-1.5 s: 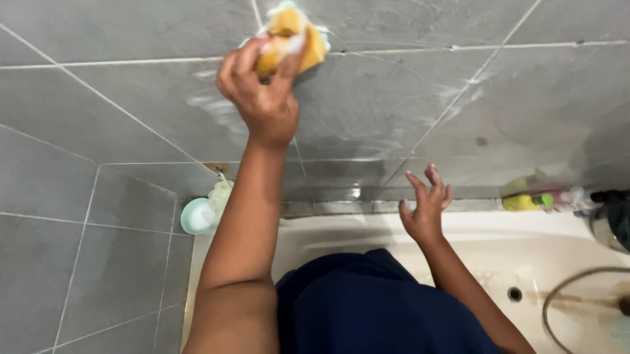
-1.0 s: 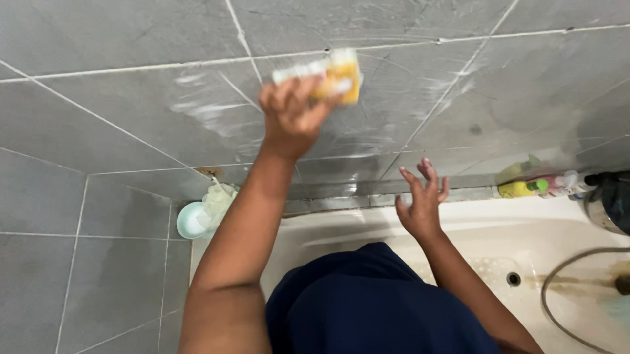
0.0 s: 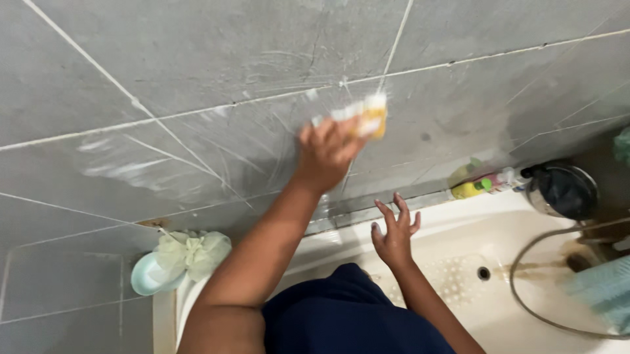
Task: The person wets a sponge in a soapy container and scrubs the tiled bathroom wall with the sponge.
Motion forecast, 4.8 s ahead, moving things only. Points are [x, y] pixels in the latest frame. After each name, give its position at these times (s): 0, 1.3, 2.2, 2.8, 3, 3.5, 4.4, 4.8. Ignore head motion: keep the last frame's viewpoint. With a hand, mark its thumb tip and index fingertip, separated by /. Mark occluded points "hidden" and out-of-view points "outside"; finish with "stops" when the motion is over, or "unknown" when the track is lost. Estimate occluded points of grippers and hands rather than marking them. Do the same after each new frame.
yellow soapy sponge: [360, 117] [296, 145] [207, 135] [250, 170] [87, 234] [145, 226] [214, 188] [169, 184]
left hand: [354, 144]/[365, 136] [289, 162]/[303, 154] [181, 162]/[172, 159] [212, 184]/[213, 183] [111, 230]/[110, 229] [167, 224]/[157, 223] [193, 202]/[191, 198] [181, 194]/[171, 191]
right hand: [373, 226]/[377, 202] [347, 227]/[342, 204] [321, 236]/[307, 213] [332, 231]/[317, 209] [338, 224]/[325, 202] [336, 222]/[322, 201] [334, 224]/[319, 204] [329, 228]/[313, 209]

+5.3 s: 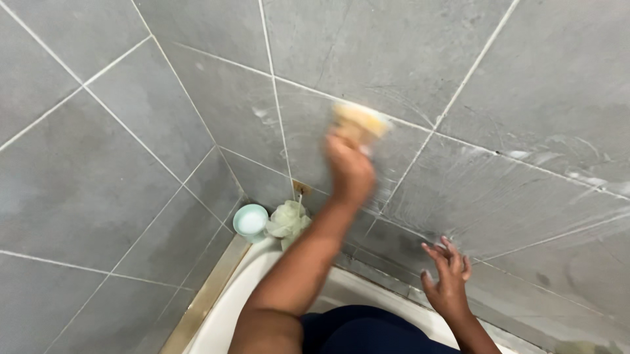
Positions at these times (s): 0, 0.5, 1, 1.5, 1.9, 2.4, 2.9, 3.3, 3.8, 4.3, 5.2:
yellow soapy sponge: [360, 121] [355, 107] [354, 107] [328, 127] [289, 146] [294, 165] [348, 149] [385, 144] [399, 128] [441, 116] [316, 150]
left hand: [339, 144]/[336, 131] [357, 126]/[349, 122] [356, 124]/[356, 123] [329, 138]/[331, 134] [308, 158]/[301, 151] [316, 178]/[314, 175] [347, 175]/[342, 147] [367, 175]/[327, 141] [265, 188]/[244, 148] [274, 212]/[260, 176] [272, 257]/[253, 228]
right hand: [423, 274]/[424, 246] [417, 272]/[420, 244] [419, 268]/[425, 241] [419, 264]/[426, 239] [425, 266]/[430, 241] [434, 268]/[438, 242] [415, 249]/[414, 226] [383, 182]/[364, 161] [404, 156]/[396, 154] [427, 152]/[416, 144] [313, 167]/[306, 156]

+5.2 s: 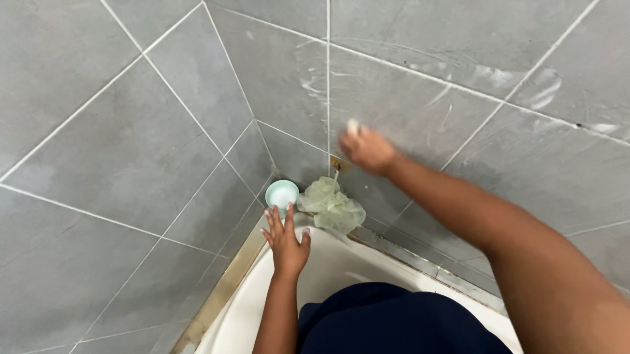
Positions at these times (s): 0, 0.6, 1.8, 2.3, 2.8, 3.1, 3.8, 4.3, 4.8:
yellow soapy sponge: [354, 130] [322, 99] [405, 64] [446, 67] [387, 77] [388, 145] [343, 55] [315, 93] [348, 136]
left hand: [308, 233]/[291, 204] [307, 234]/[291, 208] [347, 238]/[338, 209] [362, 251]/[353, 221] [362, 291]/[349, 260] [356, 298]/[339, 264] [332, 284]/[316, 255] [315, 273]/[302, 244] [314, 271]/[302, 240]
right hand: [351, 147]/[344, 135] [326, 125]/[316, 117] [413, 110]/[394, 92] [437, 109]/[424, 94] [396, 116]/[379, 108] [387, 160]/[385, 156] [355, 91]/[344, 82] [329, 111]/[324, 100] [357, 149]/[348, 138]

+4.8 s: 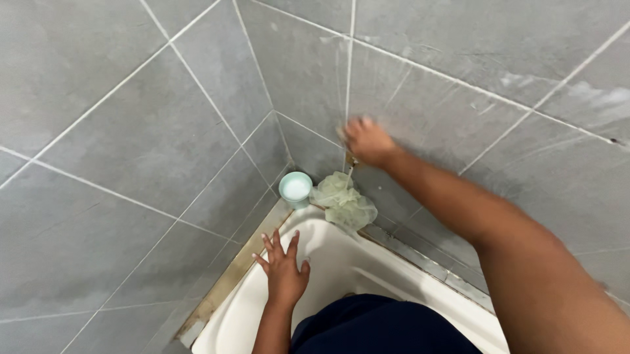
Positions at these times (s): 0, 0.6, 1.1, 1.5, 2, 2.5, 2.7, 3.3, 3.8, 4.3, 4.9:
yellow soapy sponge: [345, 131] [378, 96] [424, 118] [416, 186] [410, 196] [392, 176] [363, 88] [344, 57] [382, 74] [393, 114] [377, 103]
left hand: [307, 263]/[296, 233] [326, 244]/[321, 214] [337, 239]/[337, 208] [342, 237]/[343, 207] [341, 237]/[341, 206] [332, 236]/[331, 205] [326, 234]/[322, 206] [319, 235]/[313, 207] [323, 235]/[319, 205] [322, 230]/[322, 199] [326, 231]/[322, 200]
right hand: [353, 145]/[344, 134] [397, 118]/[391, 108] [438, 145]/[428, 133] [423, 190]/[409, 177] [417, 206]/[410, 193] [388, 184]/[387, 177] [375, 116]/[367, 104] [352, 92]/[346, 81] [395, 104]/[386, 93] [397, 144]/[391, 135] [383, 138]/[372, 123]

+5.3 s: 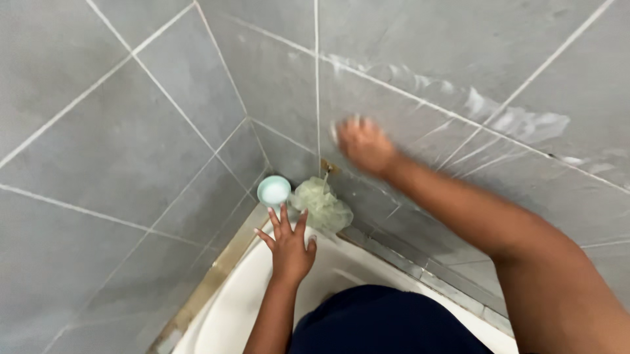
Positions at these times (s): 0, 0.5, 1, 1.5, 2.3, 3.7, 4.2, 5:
yellow soapy sponge: [340, 130] hidden hidden hidden [382, 180] [340, 109] [298, 93] [360, 170]
left hand: [313, 242]/[305, 212] [312, 248]/[299, 220] [315, 249]/[301, 223] [317, 254]/[304, 226] [319, 247]/[314, 216] [306, 248]/[299, 218] [295, 250]/[284, 223] [303, 255]/[294, 228]
right hand: [352, 146]/[347, 136] [350, 144]/[348, 139] [347, 146]/[346, 142] [361, 154]/[361, 151] [395, 200]/[387, 187] [350, 134]/[338, 119] [316, 117]/[297, 98] [365, 193]/[361, 187]

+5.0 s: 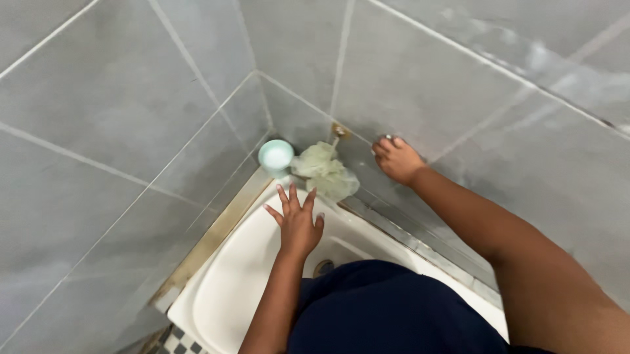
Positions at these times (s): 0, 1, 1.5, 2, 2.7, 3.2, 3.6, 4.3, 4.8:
yellow soapy sponge: [384, 140] [449, 106] [408, 103] [368, 36] [373, 139] [380, 129] [400, 72] [424, 149] [416, 161]
left hand: [321, 219]/[314, 191] [357, 220]/[356, 189] [343, 219]/[340, 188] [332, 218]/[326, 186] [329, 220]/[322, 193] [346, 216]/[344, 185] [352, 216]/[351, 186] [353, 207]/[354, 175] [354, 206]/[358, 173]
right hand: [387, 164]/[383, 158] [448, 140]/[437, 125] [417, 134]/[406, 113] [379, 69]/[363, 45] [378, 158]/[370, 147] [395, 152]/[382, 138] [416, 109]/[399, 88] [436, 163]/[418, 145] [424, 175]/[411, 159]

